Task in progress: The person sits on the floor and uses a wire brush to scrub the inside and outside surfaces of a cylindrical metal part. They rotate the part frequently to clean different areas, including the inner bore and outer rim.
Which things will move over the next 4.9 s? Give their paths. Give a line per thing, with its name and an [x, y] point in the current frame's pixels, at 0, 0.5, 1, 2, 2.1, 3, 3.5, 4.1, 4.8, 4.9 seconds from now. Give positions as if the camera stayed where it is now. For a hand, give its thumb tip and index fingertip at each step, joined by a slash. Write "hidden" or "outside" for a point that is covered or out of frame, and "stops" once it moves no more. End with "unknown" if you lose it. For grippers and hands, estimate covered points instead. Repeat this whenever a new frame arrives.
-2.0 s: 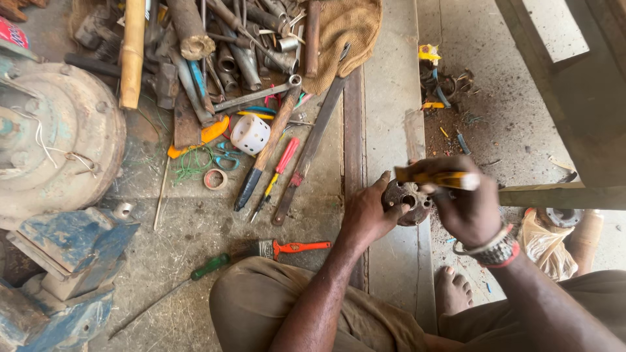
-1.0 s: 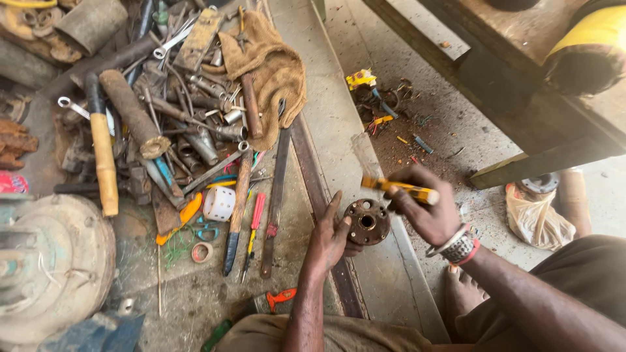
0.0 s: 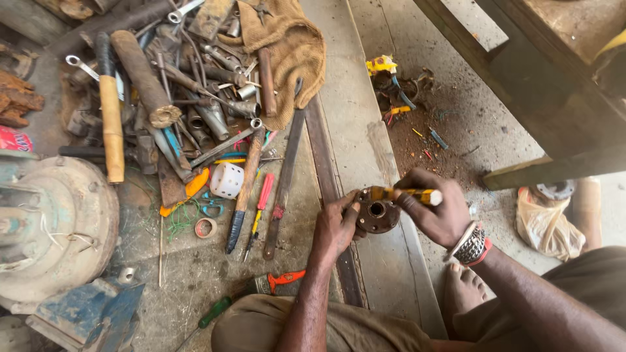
left hand: [356, 206]/[354, 193] [356, 202]/[356, 191] [359, 201]/[359, 192] [370, 206]/[361, 188] stops
right hand: [397, 196]/[400, 195] [399, 196]/[403, 191] [399, 194]/[402, 186] [403, 207]/[405, 196] [400, 209]/[401, 201] [401, 203]/[404, 197] [398, 202]/[400, 200] [394, 209]/[397, 207] stops

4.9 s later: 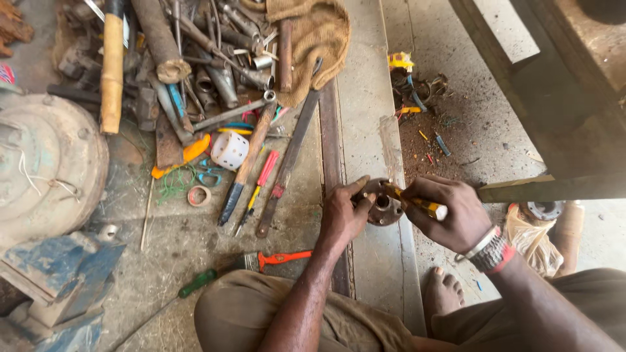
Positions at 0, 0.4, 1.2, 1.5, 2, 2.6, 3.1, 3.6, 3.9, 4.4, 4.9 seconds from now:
rusty cylindrical metal part with holes: [382, 202] [382, 197] [382, 198] [383, 199] [379, 184] [380, 195] [384, 195] stops
yellow chisel-like hand tool: [415, 200] [417, 200] [421, 200] [426, 190] [424, 181] [414, 188] [412, 187] [417, 190] [438, 192] [426, 185] [430, 181]
left hand: [372, 199]/[367, 179] [370, 197]/[362, 179] [372, 198]/[368, 173] [372, 201]/[368, 165] [371, 190]/[354, 160] [374, 203]/[362, 163] [376, 204]/[364, 168] [382, 203]/[366, 165] [391, 218]/[369, 161] [383, 212]/[368, 171] [384, 211]/[368, 170]
right hand: [409, 208]/[410, 200] [410, 211]/[409, 203] [411, 203]/[412, 200] [417, 193]/[425, 189] [418, 176]/[423, 182] [411, 182]/[413, 185] [411, 182]/[413, 185] [417, 185]/[418, 186] [431, 179]/[432, 177] [420, 176]/[422, 171] [426, 174]/[425, 167]

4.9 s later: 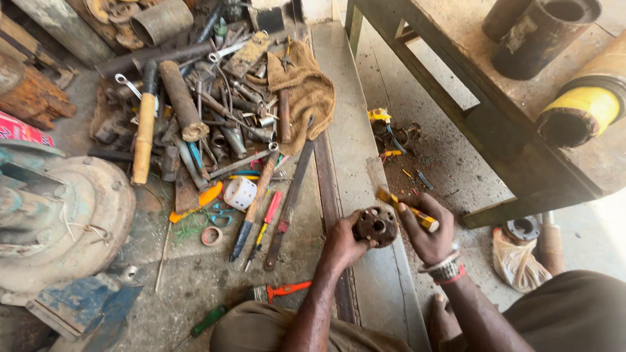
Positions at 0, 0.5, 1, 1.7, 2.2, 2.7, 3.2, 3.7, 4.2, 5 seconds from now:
yellow chisel-like hand tool: [407, 210] [400, 207] [395, 210] [394, 211] [401, 214] [402, 219] [401, 225] [401, 231] [396, 234] [406, 214]
right hand: [402, 204]/[401, 200] [396, 206]/[396, 202] [390, 213]/[388, 211] [389, 214]/[391, 213] [393, 214]/[395, 213] [396, 215]/[397, 214] [393, 220]/[395, 220] [392, 226]/[393, 227] [386, 232]/[387, 229] [401, 207]/[402, 208]

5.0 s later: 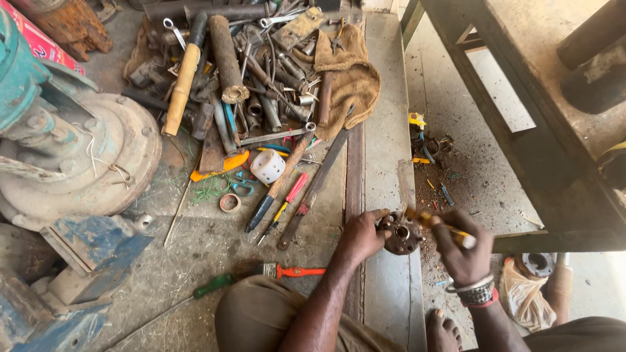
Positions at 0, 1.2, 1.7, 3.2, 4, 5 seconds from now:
yellow chisel-like hand tool: [439, 226] [438, 227] [430, 217] [427, 206] [416, 216] [417, 214]
right hand: [436, 217]/[436, 219] [432, 222]/[431, 218] [418, 225]/[422, 215] [423, 209]/[422, 199] [416, 216]/[411, 213] [410, 220]/[410, 218]

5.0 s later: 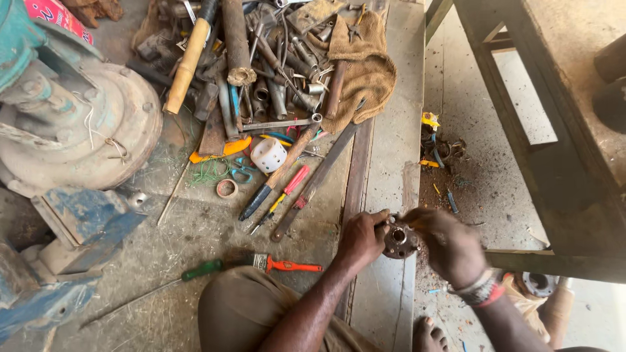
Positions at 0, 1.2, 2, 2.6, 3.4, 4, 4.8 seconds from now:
yellow chisel-like hand tool: [423, 225] [432, 210] [433, 217] [454, 219] [430, 217] [451, 223] [434, 225]
left hand: [386, 231]/[384, 217] [390, 234]/[390, 214] [392, 233]/[393, 210] [397, 232]/[394, 213] stops
right hand: [415, 230]/[415, 228] [426, 208]/[454, 189] [429, 213]/[459, 196] [443, 219]/[480, 213] [438, 221]/[460, 203] [443, 219]/[483, 213] [436, 232]/[454, 216]

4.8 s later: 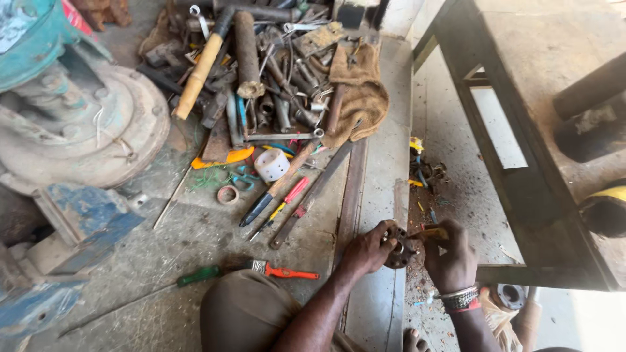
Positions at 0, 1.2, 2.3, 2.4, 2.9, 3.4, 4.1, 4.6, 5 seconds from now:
rusty cylindrical metal part with holes: [396, 247] [395, 247] [397, 248] [396, 248] [399, 249] [381, 241] stops
yellow chisel-like hand tool: [428, 234] [444, 239] [449, 238] [463, 235] [473, 238] [488, 248] [450, 251] [424, 252] [435, 248]
left hand: [396, 244]/[392, 226] [395, 243]/[390, 225] [398, 243]/[394, 228] [397, 239]/[393, 225] [399, 242]/[393, 225] [378, 239]/[368, 219] [387, 253]/[374, 223] stops
right hand: [430, 240]/[446, 225] [443, 240]/[476, 227] [446, 237]/[476, 221] [462, 231]/[498, 221] [473, 231]/[511, 230] [490, 236]/[497, 240] [446, 250]/[445, 249] [421, 249]/[423, 245] [429, 248]/[431, 246]

